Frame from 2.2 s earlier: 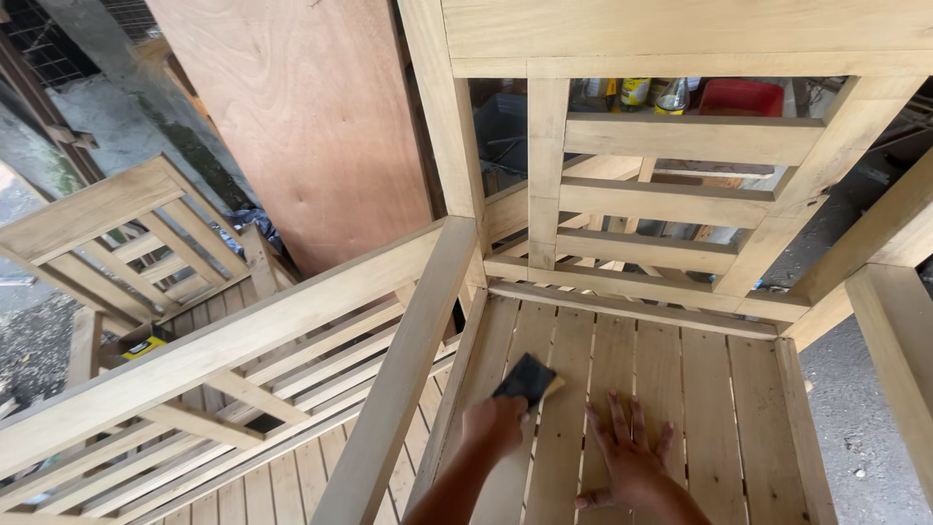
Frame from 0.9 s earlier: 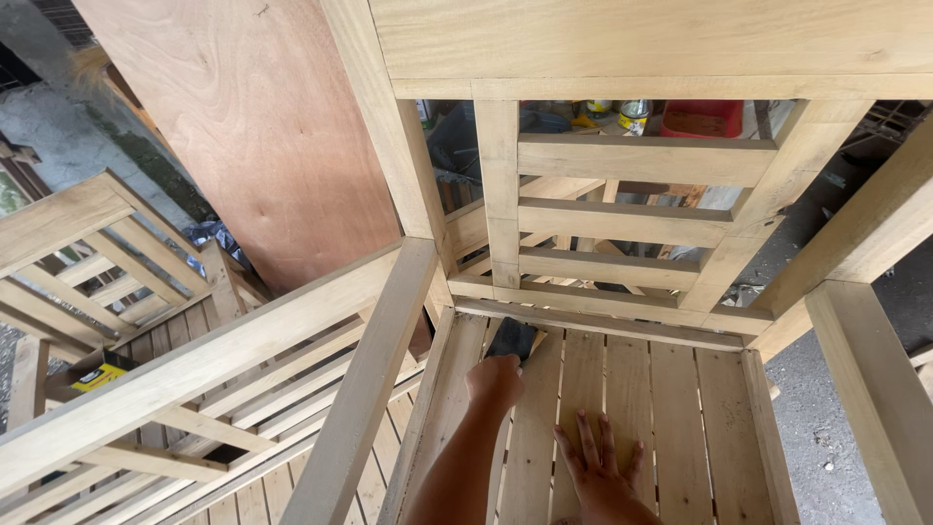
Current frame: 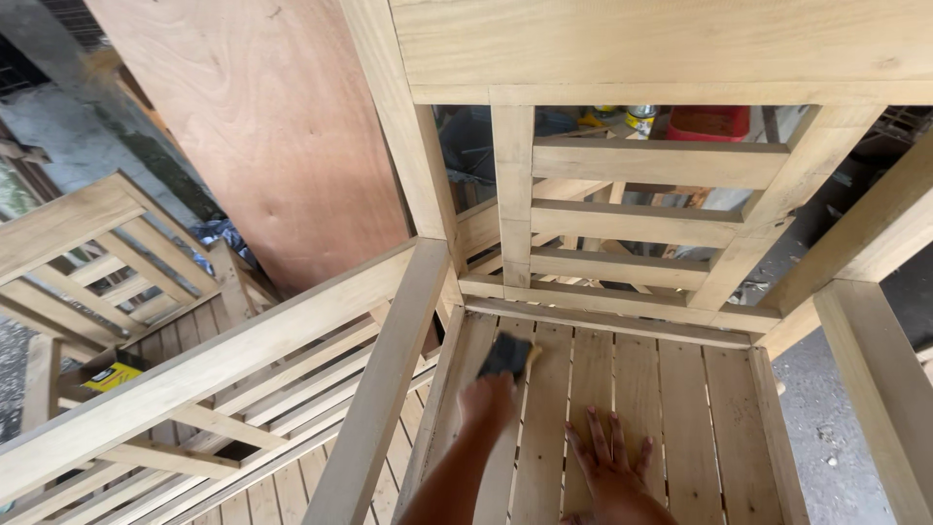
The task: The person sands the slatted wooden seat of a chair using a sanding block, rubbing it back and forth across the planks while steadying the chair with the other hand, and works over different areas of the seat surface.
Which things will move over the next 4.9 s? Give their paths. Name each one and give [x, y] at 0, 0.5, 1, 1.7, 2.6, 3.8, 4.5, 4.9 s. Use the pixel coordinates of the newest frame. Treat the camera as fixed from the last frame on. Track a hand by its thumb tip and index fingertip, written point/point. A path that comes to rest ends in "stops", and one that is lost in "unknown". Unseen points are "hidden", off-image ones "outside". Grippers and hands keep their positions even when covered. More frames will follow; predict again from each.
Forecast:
black sanding block: [506, 360] [495, 363] [507, 371] [510, 359] [514, 357] [482, 424] [487, 370] [478, 340]
left hand: [517, 381]/[509, 383] [504, 385]/[496, 387] [515, 398]/[512, 398] [516, 384]/[511, 390] [518, 385]/[513, 389] [490, 445]/[484, 445] [494, 405]/[489, 407] [523, 389]/[479, 352]
right hand: outside/[570, 426] outside/[560, 423] outside/[568, 430] outside/[571, 435] outside/[568, 433] outside/[570, 422] [564, 517]/[570, 426] [558, 470]/[568, 419]

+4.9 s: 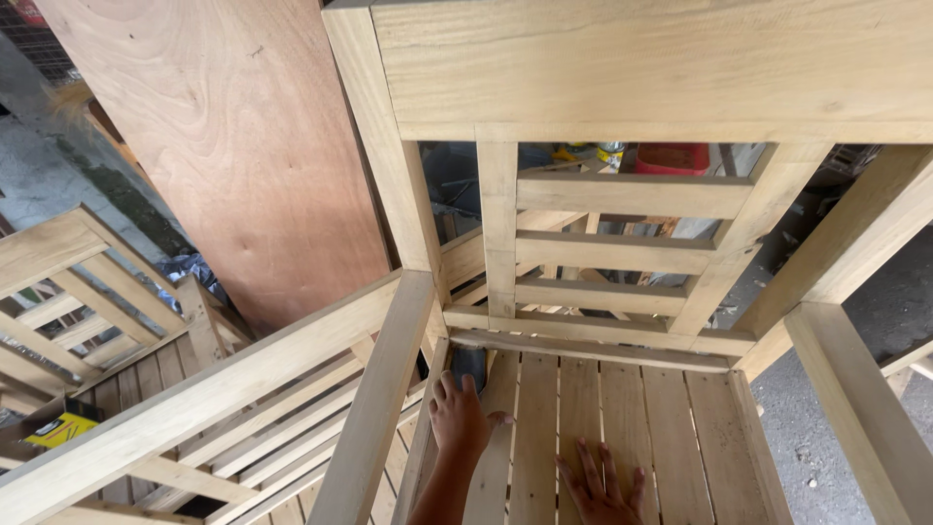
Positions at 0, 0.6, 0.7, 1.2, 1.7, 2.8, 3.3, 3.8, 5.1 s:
black sanding block: [466, 370] [479, 442] [489, 457] [485, 447] [499, 445] [480, 394] [482, 393] [484, 388] [486, 439]
left hand: [514, 421]/[467, 383] [510, 436]/[502, 410] [513, 442]/[501, 418] [509, 435]/[506, 416] [519, 436]/[513, 414] [500, 408]/[498, 385] [506, 396]/[505, 373] [504, 382]/[504, 362] [511, 414]/[503, 391]
right hand: [552, 504]/[560, 449] [555, 461]/[553, 423] [551, 456]/[554, 417] [550, 478]/[560, 425] [552, 442]/[561, 400] [567, 481]/[582, 424] [566, 481]/[576, 422] [556, 477]/[573, 417] [572, 446]/[570, 415]

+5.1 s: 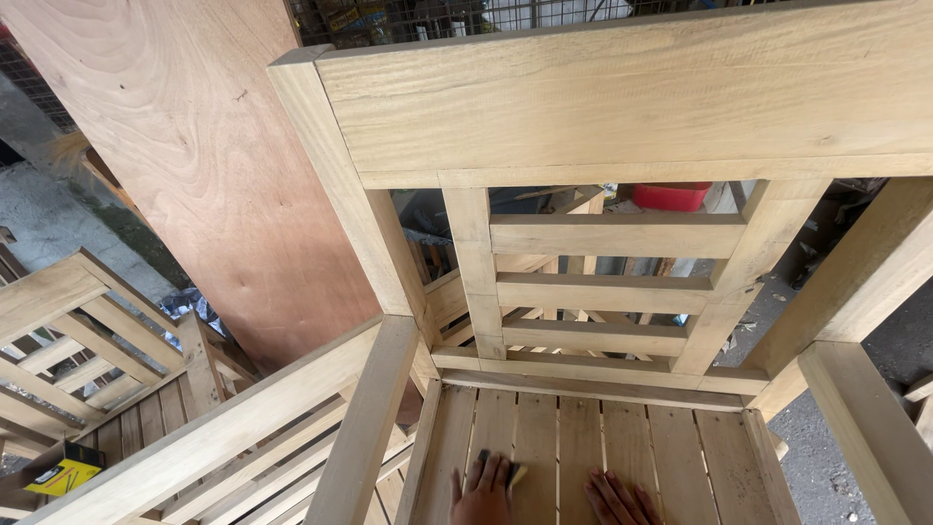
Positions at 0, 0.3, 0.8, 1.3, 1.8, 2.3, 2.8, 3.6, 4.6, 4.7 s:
black sanding block: [488, 483] [481, 446] [471, 485] [469, 501] [472, 515] [487, 512] [489, 503] [487, 424] [523, 438] [534, 499]
left hand: [513, 455]/[505, 429] [505, 439]/[502, 413] [499, 472]/[494, 442] [493, 483]/[488, 457] [504, 496]/[498, 464] [514, 493]/[508, 461] [516, 482]/[507, 448] [511, 417]/[511, 392] [547, 439]/[546, 407] [562, 471]/[561, 442]
right hand: [578, 492]/[575, 456] outside/[580, 466] outside/[581, 462] outside/[576, 458] outside/[581, 465] outside/[577, 463] outside/[581, 469] outside/[579, 466] [570, 521]/[576, 464] [585, 498]/[575, 457]

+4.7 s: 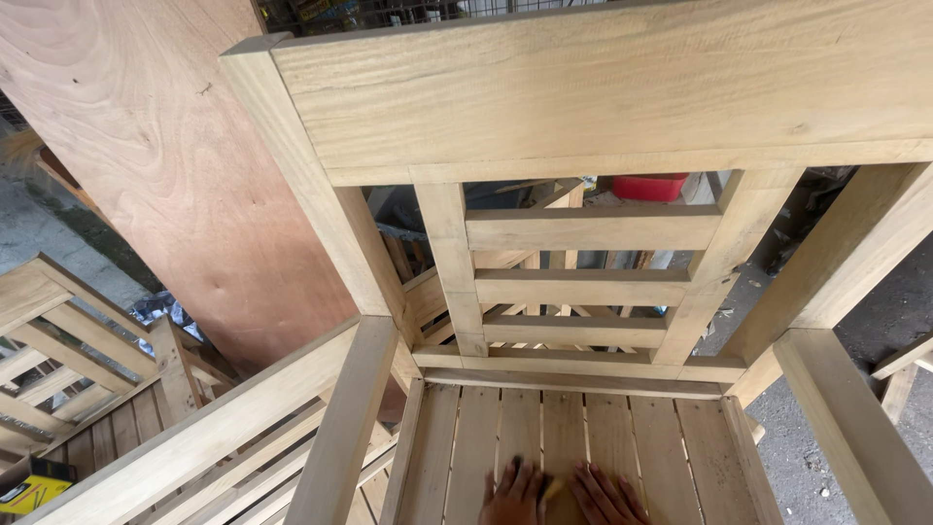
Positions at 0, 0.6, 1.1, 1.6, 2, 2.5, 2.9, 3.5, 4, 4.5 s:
black sanding block: [520, 491] [515, 480] [509, 457] [521, 433] [524, 455] [519, 452] [528, 481] [519, 435] [515, 445] [509, 443]
left hand: [548, 463]/[547, 434] [545, 456]/[536, 426] [537, 450]/[544, 422] [549, 438]/[555, 414] [558, 444]/[564, 419] [548, 447]/[547, 422] [561, 464]/[548, 437] [544, 442]/[543, 419] [545, 443]/[539, 417] [537, 442]/[530, 414]

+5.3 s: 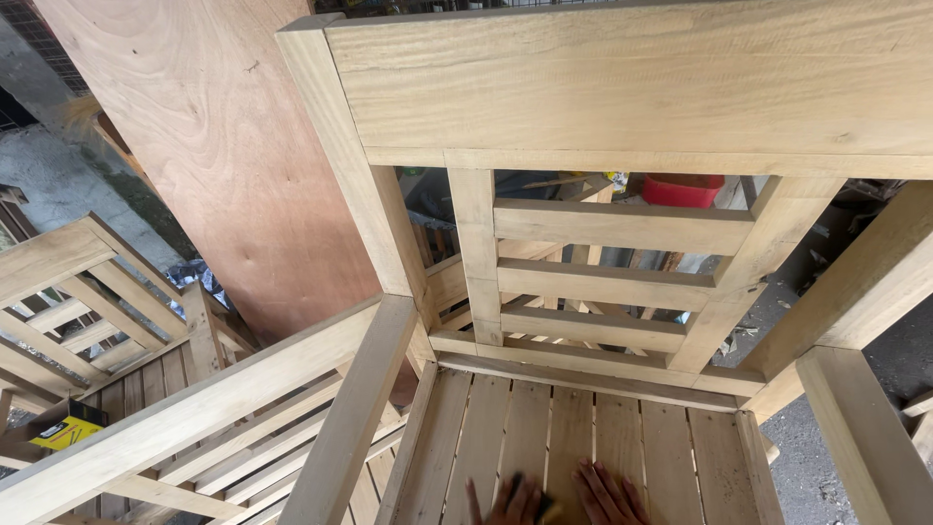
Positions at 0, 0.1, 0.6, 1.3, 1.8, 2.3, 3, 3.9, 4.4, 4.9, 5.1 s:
black sanding block: [522, 505] [510, 460] [514, 450] [524, 492] [527, 492] [454, 482] outside outside outside outside [508, 475]
left hand: [555, 460]/[547, 427] [540, 460]/[532, 424] [539, 460]/[530, 426] [569, 476]/[558, 443] [562, 464]/[560, 434] [479, 504]/[488, 471] [526, 501]/[520, 461] outside/[523, 506] outside/[529, 511] outside/[538, 509] [535, 498]/[533, 472]
right hand: [563, 479]/[562, 436] [547, 508]/[566, 448] [547, 510]/[568, 449] [566, 483]/[563, 439] [569, 511]/[573, 459] [569, 505]/[575, 454] [565, 503]/[571, 450] outside/[585, 473] [585, 524]/[594, 474] stops

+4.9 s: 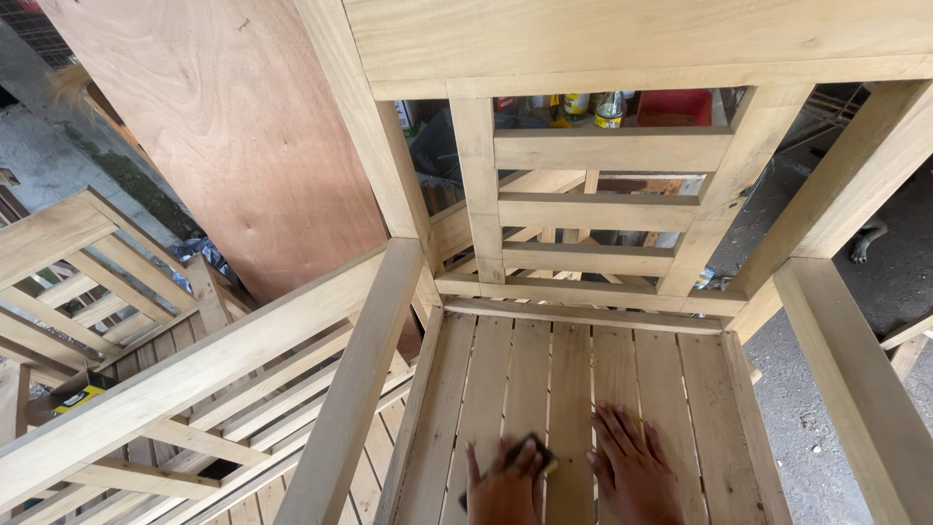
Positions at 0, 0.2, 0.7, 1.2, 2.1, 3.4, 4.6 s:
black sanding block: [513, 468] [511, 411] [513, 412] [515, 414] [510, 379] [517, 427] [503, 407]
left hand: [545, 463]/[540, 441] [537, 429]/[534, 409] [541, 430]/[537, 411] [545, 426]/[537, 401] [536, 393]/[530, 373] [547, 428]/[543, 404] [532, 416]/[524, 388]

